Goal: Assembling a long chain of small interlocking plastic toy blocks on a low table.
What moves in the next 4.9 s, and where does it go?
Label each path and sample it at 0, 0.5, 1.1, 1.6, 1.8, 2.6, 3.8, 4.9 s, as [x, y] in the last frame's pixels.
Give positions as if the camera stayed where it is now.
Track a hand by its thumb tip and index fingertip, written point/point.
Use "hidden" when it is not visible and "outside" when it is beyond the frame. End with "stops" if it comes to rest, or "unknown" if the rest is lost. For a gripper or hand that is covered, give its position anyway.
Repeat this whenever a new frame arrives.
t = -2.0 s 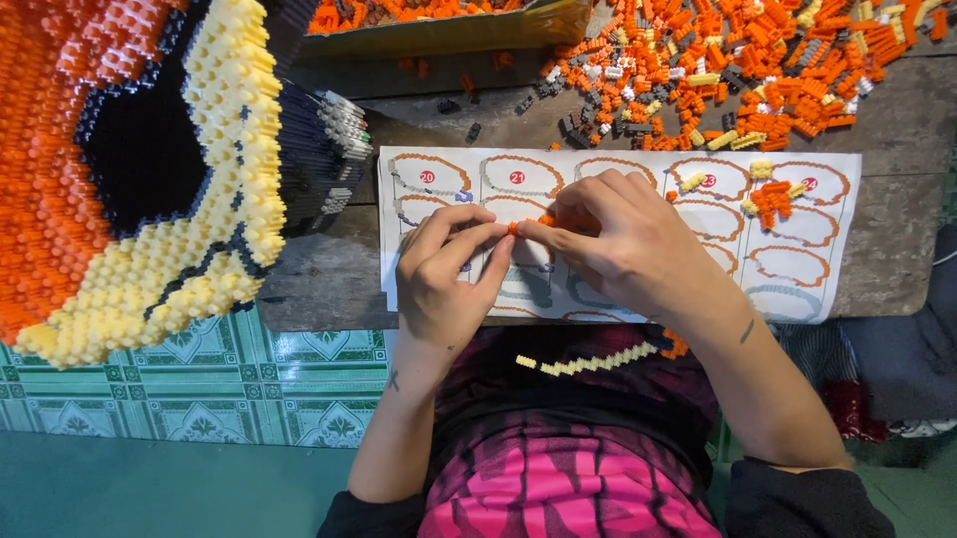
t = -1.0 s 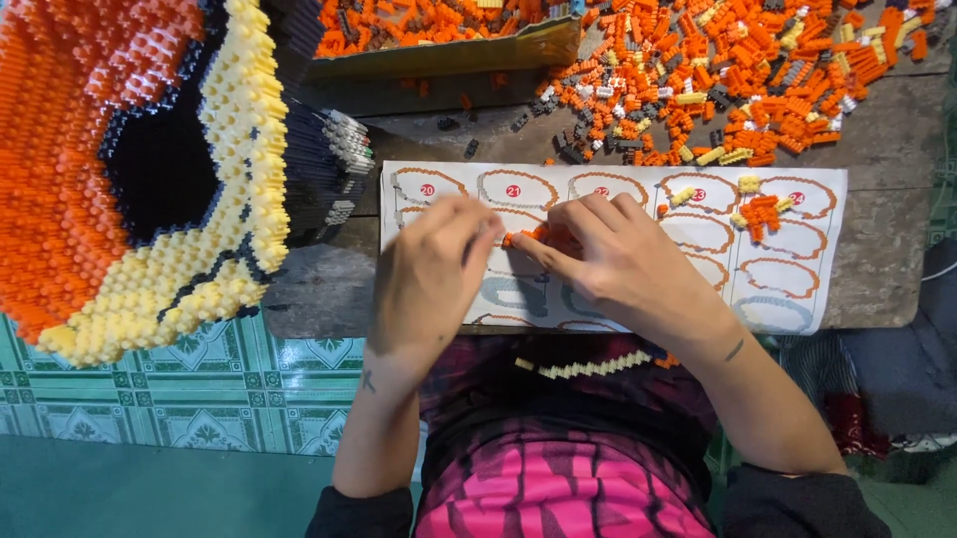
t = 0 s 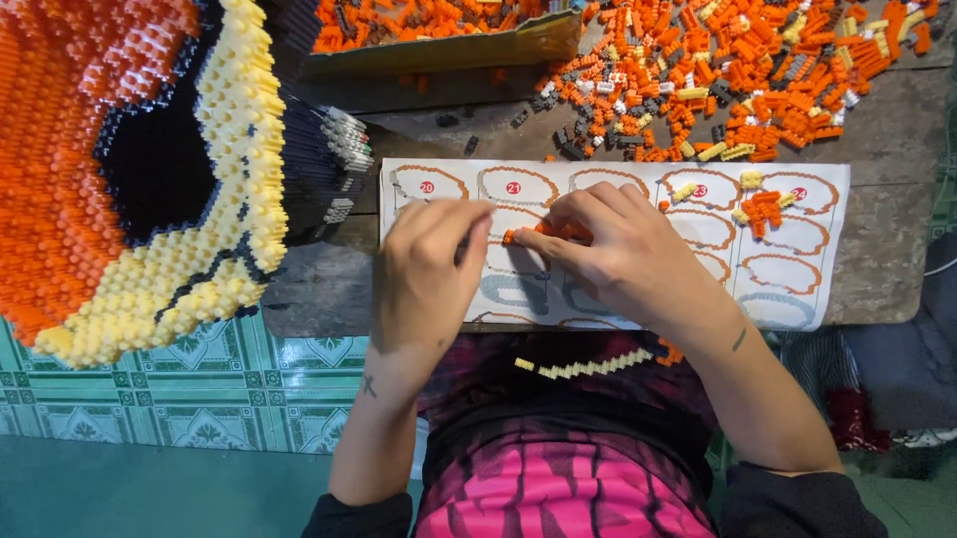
left hand: [485, 226]/[489, 204] [482, 239]/[486, 219] [485, 238]/[479, 221] [477, 246]/[476, 223] [479, 242]/[477, 222] [497, 250]/[494, 230] [497, 249]/[494, 231] [709, 525]/[745, 513]

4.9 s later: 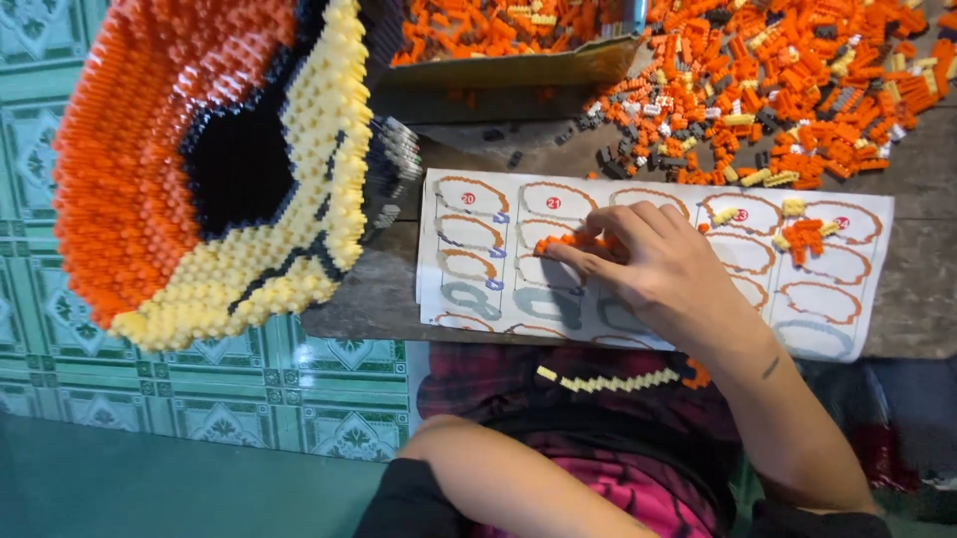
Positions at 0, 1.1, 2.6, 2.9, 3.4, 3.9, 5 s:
long orange and yellow block chain: [698, 371] [551, 240] [693, 370] [690, 367] [686, 365] stops
left hand: outside [693, 306]/[723, 283] [498, 257]/[498, 253] [511, 249]/[511, 250] [520, 245]/[513, 244] [523, 245]/[523, 243] [518, 247]/[523, 241]
right hand: [582, 266]/[545, 240] [580, 266]/[557, 240] [579, 250]/[557, 236] [578, 249]/[557, 236] [582, 247]/[560, 235] [581, 246]/[559, 234] [567, 247]/[541, 244]

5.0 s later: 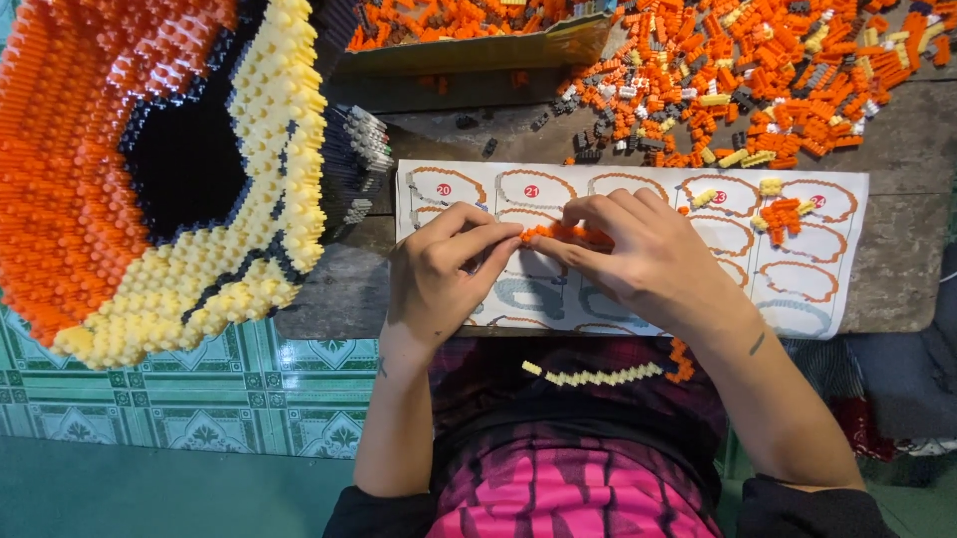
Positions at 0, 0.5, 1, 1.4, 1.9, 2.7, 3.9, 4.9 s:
left hand: [514, 238]/[519, 233] [514, 238]/[519, 234] [515, 241]/[520, 237] [515, 240]/[520, 236] [513, 241]/[521, 237] [511, 239]/[518, 238] [524, 236]/[518, 233] [520, 404]/[536, 359]
right hand: [564, 238]/[537, 235] [564, 235]/[537, 237] [566, 234]/[536, 235] [570, 232]/[536, 234] [571, 229]/[539, 234] [568, 233]/[542, 230] [575, 236]/[548, 224] [585, 251]/[554, 223]

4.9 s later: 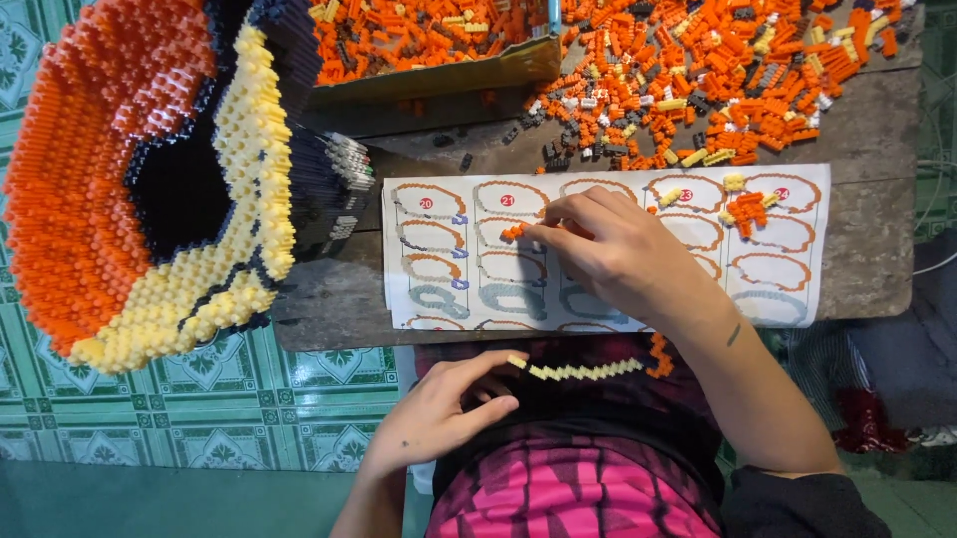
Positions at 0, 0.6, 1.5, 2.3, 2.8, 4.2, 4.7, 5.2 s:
long orange and yellow block chain: [659, 351] [632, 348] [647, 352] [578, 354] [588, 312] stops
small orange block: hidden hidden hidden hidden hidden [733, 211] [597, 220] [588, 215]
left hand: [509, 405]/[524, 361] [474, 326]/[468, 317] [515, 370]/[526, 380] [453, 297]/[453, 290] [598, 320]/[591, 276] [592, 321]/[577, 230] stops
right hand: [559, 253]/[527, 227] [560, 249]/[533, 220] [567, 251]/[531, 219] [585, 255]/[565, 218] [626, 227]/[605, 218] [743, 214]/[748, 196] [611, 247]/[605, 226] [609, 237]/[602, 218]

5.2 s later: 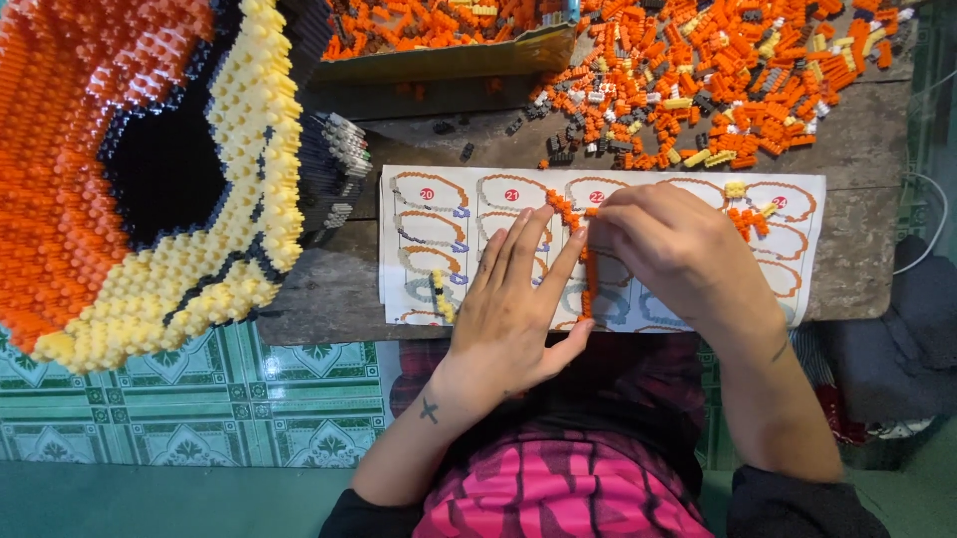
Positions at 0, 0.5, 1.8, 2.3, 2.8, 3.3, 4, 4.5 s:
small orange block: [592, 212] [546, 189] hidden hidden hidden hidden hidden hidden
left hand: [587, 320]/[580, 225] [591, 320]/[570, 243] [589, 322]/[574, 228] [587, 321]/[576, 234] [586, 322]/[570, 247] [589, 322]/[574, 242] stops
right hand: [612, 235]/[607, 217] [571, 209]/[561, 189] [565, 191]/[552, 179] [575, 190]/[556, 171] [565, 191]/[553, 167] [571, 192]/[554, 173] [558, 198]/[545, 172] [567, 198]/[547, 174]

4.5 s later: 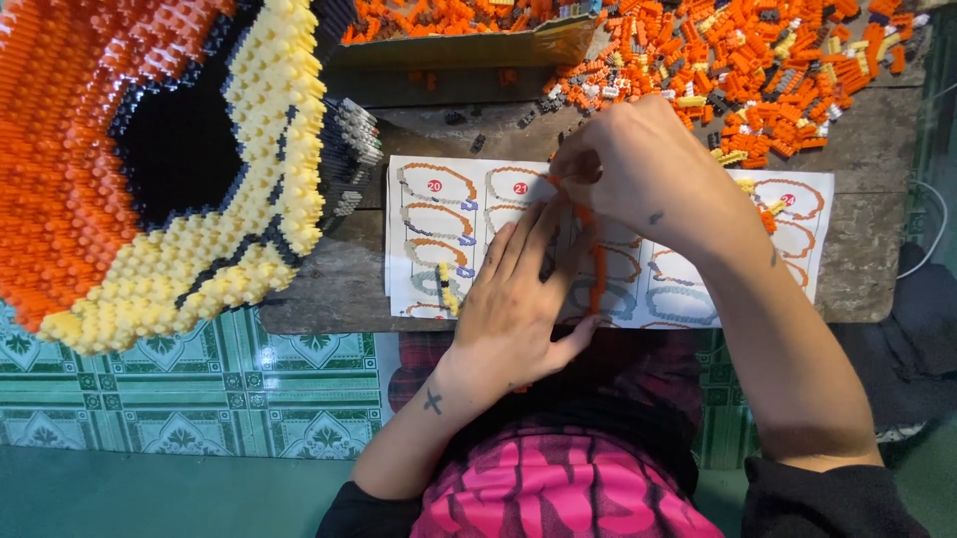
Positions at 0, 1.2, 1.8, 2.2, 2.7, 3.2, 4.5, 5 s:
long orange and yellow block chain: [597, 300] [464, 310] [445, 319] [445, 321] [440, 324] [436, 326] [436, 327] [479, 324]
small orange block: hidden hidden [620, 262] [618, 262] [619, 256] [601, 254] hidden [578, 237]
left hand: [595, 317]/[588, 226] [541, 331]/[599, 265] [556, 324]/[574, 277] [559, 307]/[577, 265] [555, 306]/[571, 271] [561, 297]/[569, 271] [559, 301]/[568, 276] [501, 297]/[512, 270]
right hand: [581, 188]/[561, 164] [678, 257]/[675, 236] [640, 293]/[627, 268] [633, 297]/[622, 268] [646, 286]/[628, 259] [611, 267]/[607, 265] [587, 277]/[585, 269] [583, 260]/[582, 243]

